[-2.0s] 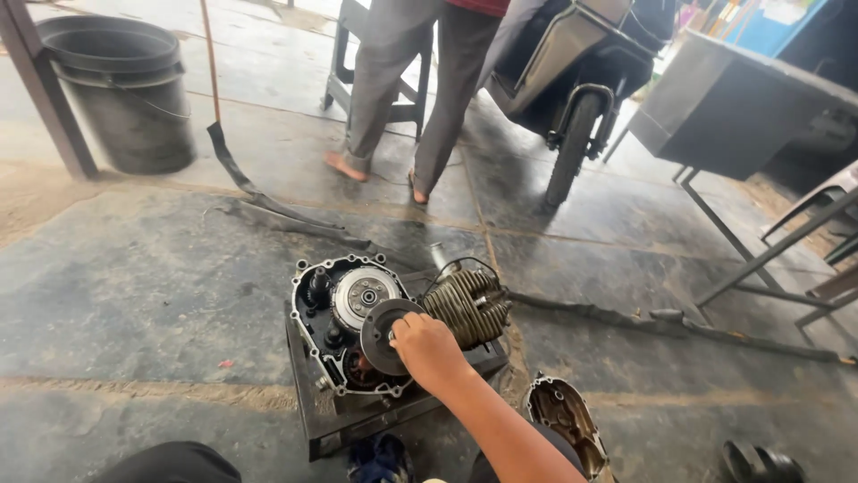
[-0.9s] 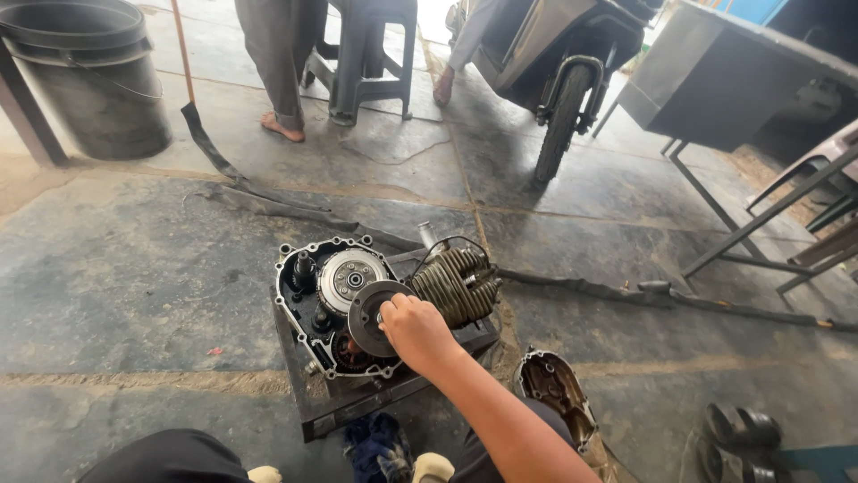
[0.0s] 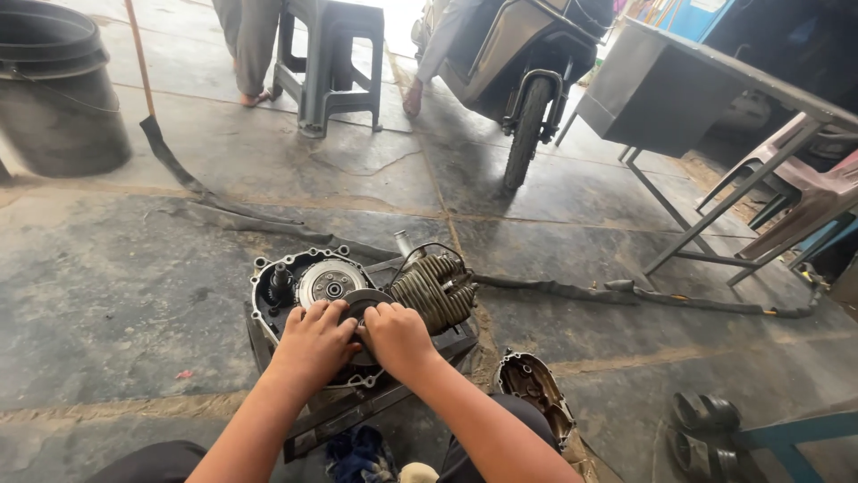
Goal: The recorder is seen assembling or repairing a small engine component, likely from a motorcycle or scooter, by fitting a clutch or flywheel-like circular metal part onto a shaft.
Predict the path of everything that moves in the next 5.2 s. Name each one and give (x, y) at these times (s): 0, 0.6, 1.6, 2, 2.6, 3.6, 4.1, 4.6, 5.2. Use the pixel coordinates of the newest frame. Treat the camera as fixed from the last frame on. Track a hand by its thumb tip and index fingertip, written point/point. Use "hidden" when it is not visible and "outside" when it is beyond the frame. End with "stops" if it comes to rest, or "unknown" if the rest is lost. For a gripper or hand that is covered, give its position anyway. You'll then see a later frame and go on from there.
left hand: (354, 350)/(353, 318) (356, 360)/(359, 323) (369, 367)/(359, 327) (369, 368)/(361, 322) (369, 370)/(362, 327) (336, 376)/(318, 307) stops

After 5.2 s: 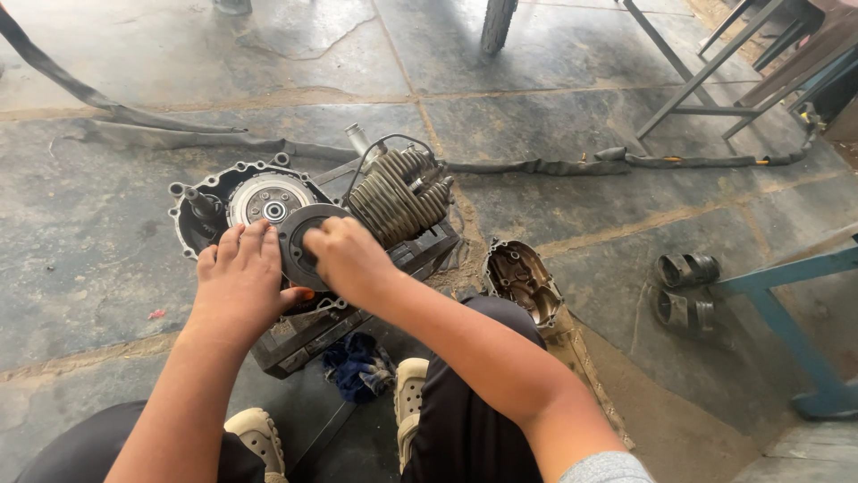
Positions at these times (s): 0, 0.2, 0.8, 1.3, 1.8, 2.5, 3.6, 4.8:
right hand: (318, 261)/(318, 250) (301, 277)/(297, 266) (312, 261)/(306, 240) (322, 260)/(320, 244) (321, 261)/(315, 250) (308, 254)/(315, 249) (308, 268)/(304, 260) (310, 265)/(313, 253)

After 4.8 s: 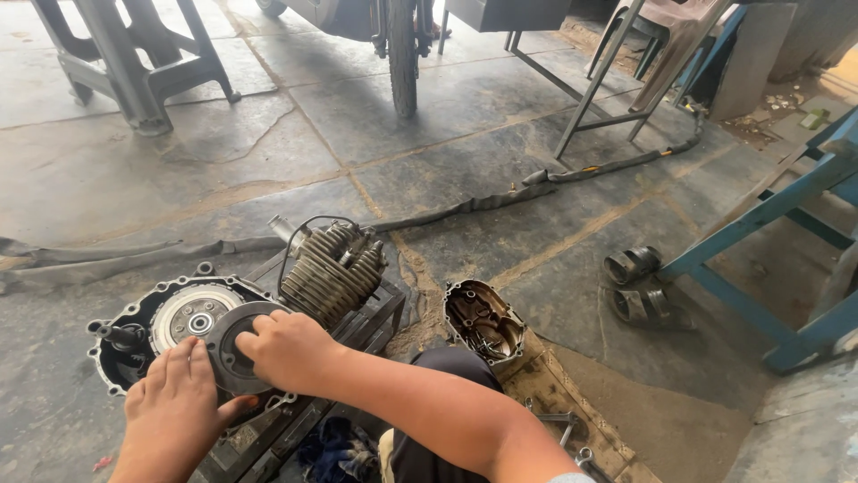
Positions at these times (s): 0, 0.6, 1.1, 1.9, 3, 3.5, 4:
right hand: (257, 360)/(258, 347) (254, 362)/(257, 342) (250, 360)/(246, 337) (246, 366)/(237, 348) (256, 365)/(245, 354) (246, 375)/(232, 355) (262, 372)/(250, 358)

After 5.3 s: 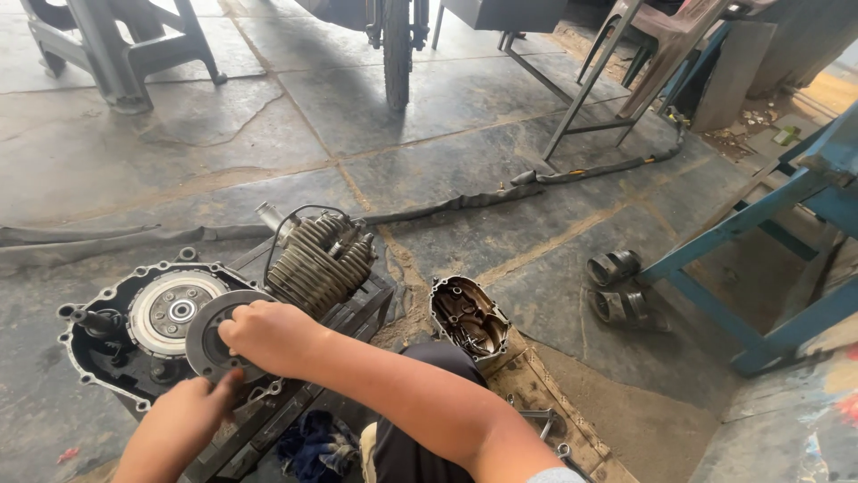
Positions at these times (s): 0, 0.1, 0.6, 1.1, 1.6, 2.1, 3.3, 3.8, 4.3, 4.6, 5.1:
left hand: (236, 376)/(216, 416) (237, 383)/(212, 415) (211, 365)/(201, 397) (216, 351)/(234, 337) (215, 358)/(201, 375) (269, 370)/(247, 393) (193, 359)/(169, 373) unknown
right hand: (236, 349)/(239, 341) (231, 353)/(239, 339) (220, 358)/(252, 336) (246, 344)/(257, 329) (236, 347)/(246, 331) (243, 333)/(259, 324) (245, 347)/(260, 342) (235, 352)/(254, 353) (247, 347)/(238, 339) (228, 338)/(254, 338) (226, 348)/(248, 331)

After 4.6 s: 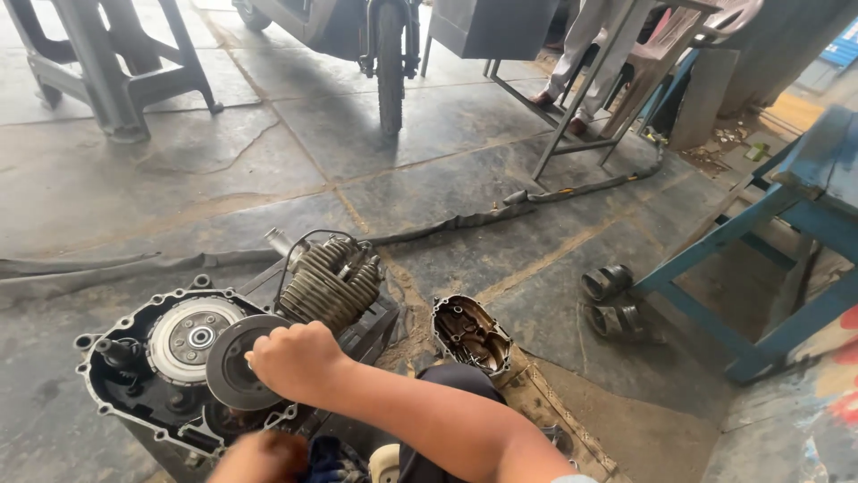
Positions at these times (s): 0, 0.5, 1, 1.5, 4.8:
left hand: (279, 439)/(283, 448) (222, 406)/(182, 400) (197, 387)/(188, 390) (213, 407)/(214, 431) unknown
right hand: (252, 361)/(276, 361) (248, 370)/(268, 354) (253, 373)/(251, 364) (247, 381)/(247, 366) (258, 380)/(255, 373)

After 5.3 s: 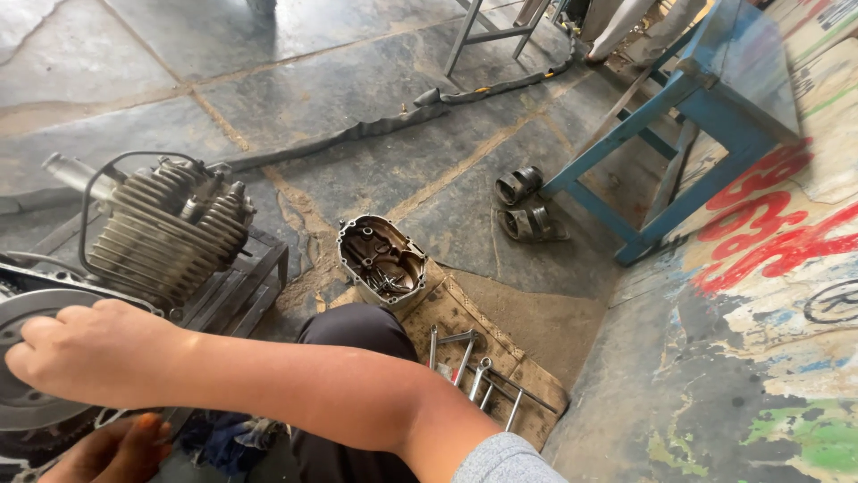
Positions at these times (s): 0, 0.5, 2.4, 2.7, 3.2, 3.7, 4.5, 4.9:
dark round metal clutch disc: (40, 357) (57, 358) hidden hidden hidden (59, 355) (24, 366) (73, 338)
right hand: (48, 368)/(38, 358) (57, 375)/(57, 366) (76, 384)/(87, 383) (75, 382)/(86, 380) unknown

